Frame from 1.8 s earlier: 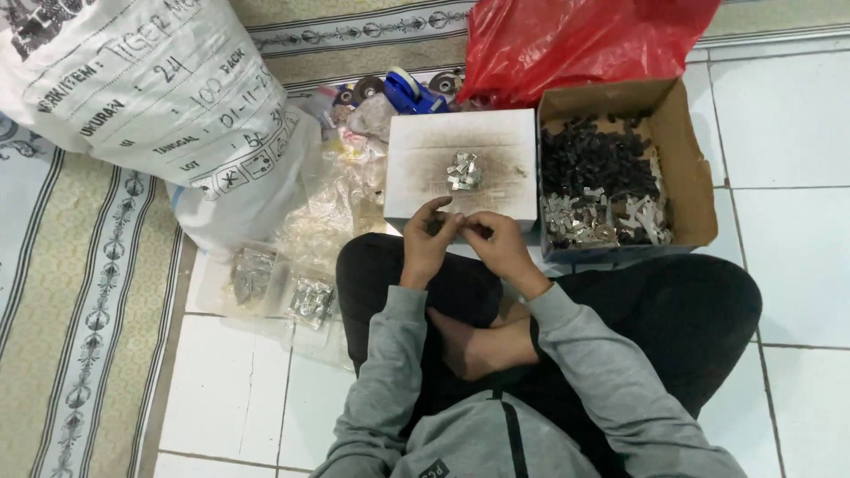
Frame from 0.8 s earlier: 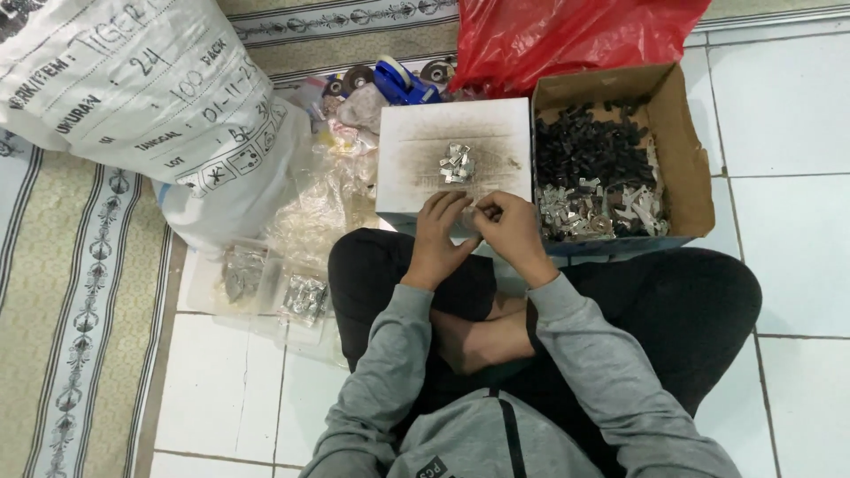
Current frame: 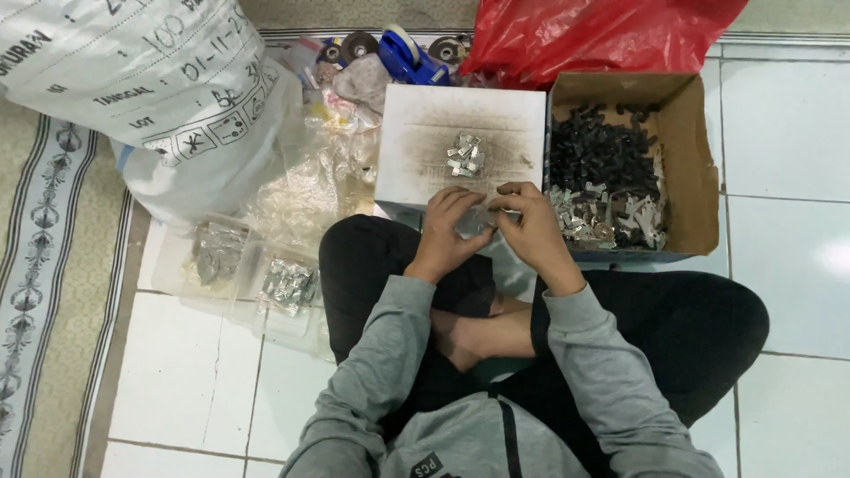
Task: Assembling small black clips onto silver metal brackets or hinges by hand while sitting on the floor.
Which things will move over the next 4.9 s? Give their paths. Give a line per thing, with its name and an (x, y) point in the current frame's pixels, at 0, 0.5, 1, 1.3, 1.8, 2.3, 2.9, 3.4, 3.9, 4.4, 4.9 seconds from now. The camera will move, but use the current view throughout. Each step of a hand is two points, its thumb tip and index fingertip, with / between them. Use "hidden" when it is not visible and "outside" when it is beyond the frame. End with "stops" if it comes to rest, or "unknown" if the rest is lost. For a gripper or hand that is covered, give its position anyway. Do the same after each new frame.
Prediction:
small clear plastic bag: (477, 220) (464, 217) (420, 154) (426, 150) (425, 149) (430, 152) (432, 154) (430, 155) (420, 150) (425, 150) (430, 151)
small silver metal bracket: hidden hidden hidden hidden (472, 144) (476, 123) (439, 128) (436, 136) hidden hidden hidden
left hand: (493, 225)/(486, 195) (485, 222)/(478, 192) (441, 158)/(425, 123) (444, 159)/(429, 123) (439, 156)/(425, 124) (444, 159)/(432, 126) (448, 161)/(436, 126) (445, 161)/(434, 126) (439, 153)/(423, 121) (442, 154)/(428, 122) (446, 159)/(433, 124)
right hand: (500, 211)/(489, 207) (477, 211)/(469, 217) (459, 175)/(487, 139) (460, 163)/(468, 136) (467, 155)/(470, 138) (469, 136)/(476, 112) (439, 141)/(438, 116) (437, 150)/(436, 122) (458, 192)/(490, 150) (469, 164)/(467, 153) (469, 125)/(473, 114)

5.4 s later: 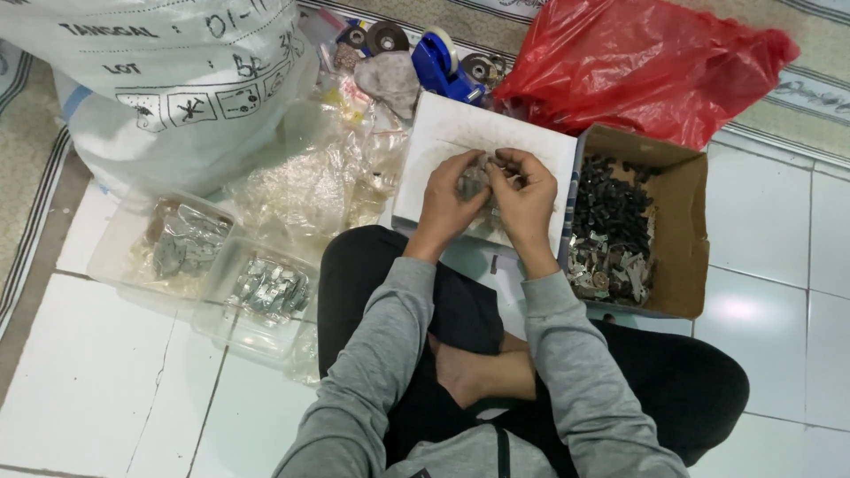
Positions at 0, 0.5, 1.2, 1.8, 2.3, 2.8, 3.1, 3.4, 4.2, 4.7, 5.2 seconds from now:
small silver metal bracket: hidden hidden hidden (520, 154) (494, 169) hidden hidden hidden hidden hidden hidden
left hand: (488, 188)/(483, 151) (481, 174)/(465, 139) (482, 181)/(469, 146) (484, 180)/(468, 146) (493, 183)/(478, 151) (493, 186)/(480, 151) (487, 179)/(472, 148) (486, 177)/(470, 146) (489, 192)/(481, 154) (479, 177)/(464, 142) (482, 180)/(469, 147)
right hand: (489, 166)/(497, 152) (488, 194)/(507, 156) (495, 188)/(483, 174) (517, 160)/(520, 142) (485, 161)/(481, 146) (503, 215)/(525, 182) (492, 199)/(507, 175) (492, 190)/(494, 172) (500, 165)/(510, 152) (510, 176)/(521, 161) (487, 182)/(479, 177)

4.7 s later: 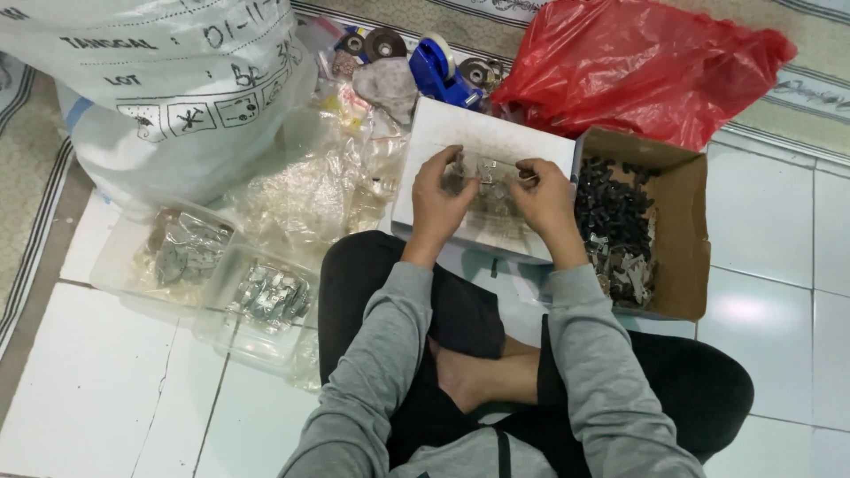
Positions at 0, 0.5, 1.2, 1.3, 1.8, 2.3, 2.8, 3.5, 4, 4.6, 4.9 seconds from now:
small clear plastic bag: (457, 175) (463, 180) (473, 182) (473, 181) (471, 183) (471, 187) (472, 183) (467, 178) (471, 182) (467, 180) (456, 173)
left hand: (477, 180)/(461, 146) (481, 184)/(466, 151) (486, 192)/(478, 157) (485, 193)/(477, 158) (484, 194)/(476, 160) (481, 198)/(476, 166) (489, 188)/(480, 158) (483, 183)/(471, 154) (488, 191)/(480, 158) (482, 186)/(473, 154) (472, 176)/(459, 148)
right hand: (509, 179)/(519, 164) (485, 185)/(477, 180) (508, 158)/(504, 145) (501, 158)/(494, 145) (490, 169)/(485, 152) (500, 169)/(496, 164) (508, 162)/(504, 162) (484, 187)/(489, 180) (509, 166)/(516, 161) (487, 173)/(498, 167) (476, 184)/(508, 155)

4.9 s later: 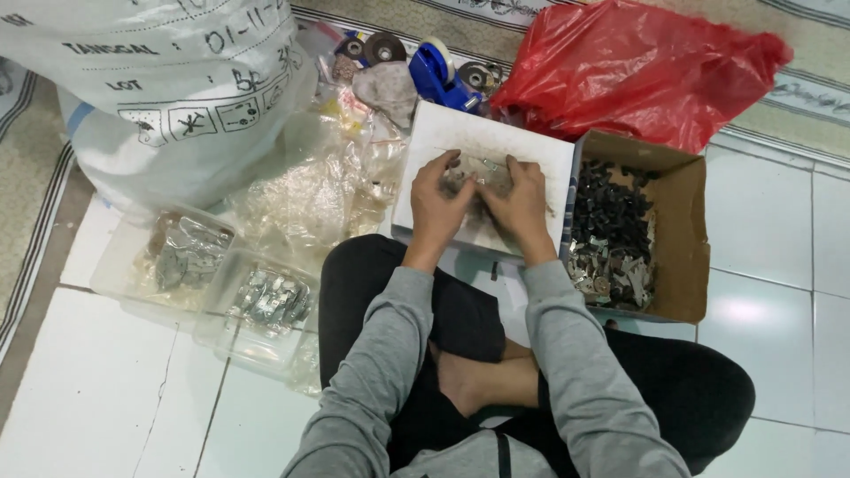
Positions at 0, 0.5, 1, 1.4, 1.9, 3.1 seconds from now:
left hand: (472, 179)/(459, 152) (483, 186)/(469, 156) (483, 190)/(470, 156) (483, 195)/(474, 155) (479, 186)/(466, 153) (482, 194)/(471, 156)
right hand: (477, 187)/(508, 158) (484, 181)/(488, 173) (485, 180)/(486, 164) (482, 177)/(484, 166) (490, 196)/(491, 172) (500, 172)/(501, 164)

